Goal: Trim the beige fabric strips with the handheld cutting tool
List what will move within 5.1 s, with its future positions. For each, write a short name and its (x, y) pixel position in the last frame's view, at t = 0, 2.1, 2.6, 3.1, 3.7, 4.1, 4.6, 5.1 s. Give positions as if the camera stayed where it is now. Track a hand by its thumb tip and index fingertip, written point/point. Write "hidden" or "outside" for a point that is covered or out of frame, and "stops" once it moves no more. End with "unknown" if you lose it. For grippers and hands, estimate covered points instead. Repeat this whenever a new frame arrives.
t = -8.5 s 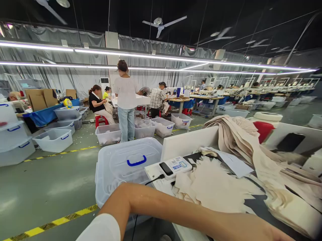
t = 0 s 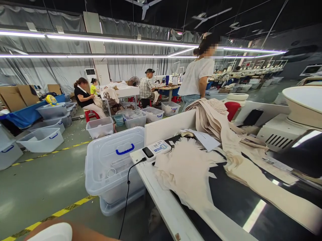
curved beige fabric piece: (236, 231) (236, 231) (236, 231) outside outside outside outside outside

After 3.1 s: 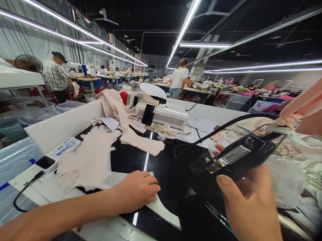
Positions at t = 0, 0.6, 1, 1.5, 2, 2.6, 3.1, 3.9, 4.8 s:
black handheld cutting tool: (236, 158) (213, 150) (208, 148) (207, 150) (205, 150) (206, 150) (206, 150) (205, 149) (231, 182)
curved beige fabric piece: (153, 201) (155, 216) (157, 220) (157, 220) (155, 217) (153, 216) (154, 219) (154, 218) (136, 170)
left hand: (154, 197)/(153, 194) (159, 205)/(157, 196) (160, 207)/(157, 194) (159, 204)/(157, 193) (156, 200)/(155, 193) (156, 200)/(154, 194) (155, 203)/(155, 196) (154, 202)/(154, 197) (158, 202)/(158, 201)
right hand: (208, 162)/(227, 146) (178, 146)/(200, 149) (175, 145)/(193, 139) (176, 145)/(191, 137) (174, 147)/(185, 140) (174, 145)/(187, 139) (173, 146)/(185, 141) (172, 145)/(183, 141) (199, 168)/(213, 156)

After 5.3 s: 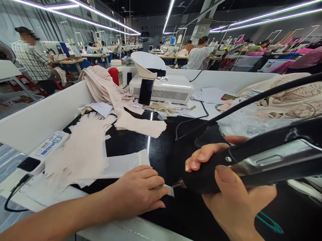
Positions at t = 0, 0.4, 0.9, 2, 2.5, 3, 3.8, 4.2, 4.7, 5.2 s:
black handheld cutting tool: (259, 161) (259, 161) (258, 157) (257, 164) (261, 170) (254, 180) (254, 164) (251, 165) (255, 171) (252, 176)
left hand: (168, 205)/(166, 191) (164, 200)/(162, 189) (161, 198)/(160, 186) (159, 195)/(159, 184) (155, 180)/(156, 183) (156, 182)/(155, 187) (159, 192)/(158, 195) (159, 191)/(157, 193) (156, 190)/(155, 193) (157, 187)/(157, 191)
right hand: (211, 156)/(224, 140) (210, 157)/(224, 141) (208, 154)/(221, 140) (208, 157)/(222, 144) (209, 161)/(223, 147) (214, 168)/(230, 151) (204, 158)/(220, 141) (206, 156)/(221, 142) (208, 158)/(226, 143) (213, 166)/(225, 145)

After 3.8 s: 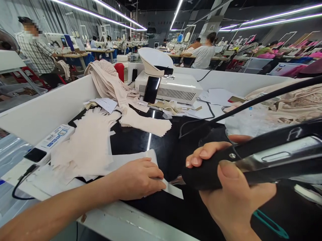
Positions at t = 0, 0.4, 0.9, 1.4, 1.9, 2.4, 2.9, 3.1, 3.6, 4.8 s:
black handheld cutting tool: (262, 159) (259, 159) (263, 165) (259, 169) (261, 167) (260, 170) (267, 169) (260, 162) (259, 154) (247, 139)
curved beige fabric piece: (146, 156) (146, 155) (144, 154) (145, 153) (146, 153) (145, 152) (145, 152) (145, 151) (150, 152) (146, 180)
left hand: (161, 186)/(159, 188) (160, 185)/(158, 187) (158, 184)/(157, 186) (159, 181)/(158, 184) (159, 181)/(159, 184) (157, 179)/(157, 183) (156, 179)/(156, 183) (157, 178)/(157, 183) (156, 173)/(159, 171) (159, 180)/(164, 169)
right hand: (213, 152)/(228, 138) (215, 150)/(229, 139) (217, 152)/(234, 140) (222, 159)/(233, 142) (214, 157)/(231, 142) (221, 157)/(240, 144) (224, 156)/(238, 142) (210, 154)/(225, 143) (203, 151)/(215, 139) (196, 136)/(208, 130)

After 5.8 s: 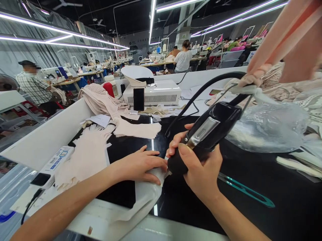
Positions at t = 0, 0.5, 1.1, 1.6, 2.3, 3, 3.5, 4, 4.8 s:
black handheld cutting tool: (206, 134) (202, 136) (217, 131) (213, 141) (203, 145) (179, 121) (185, 124) (194, 126) (215, 131)
curved beige fabric piece: (148, 189) (149, 190) (155, 179) (152, 183) (150, 189) (152, 189) (152, 190) (151, 189) (158, 203)
left hand: (160, 184)/(164, 175) (160, 186)/(168, 172) (144, 183)/(154, 188) (149, 166)/(159, 165) (149, 170)/(155, 169) (149, 171)/(155, 171) (148, 171)/(155, 173) (148, 171)/(154, 172) (156, 191)/(160, 192)
right hand: (174, 139)/(186, 131) (168, 144)/(180, 133) (178, 139)/(189, 128) (178, 146)/(190, 135) (182, 140)/(192, 128) (154, 125)/(168, 117) (160, 125)/(173, 120) (166, 127)/(178, 120) (172, 138)/(187, 129)

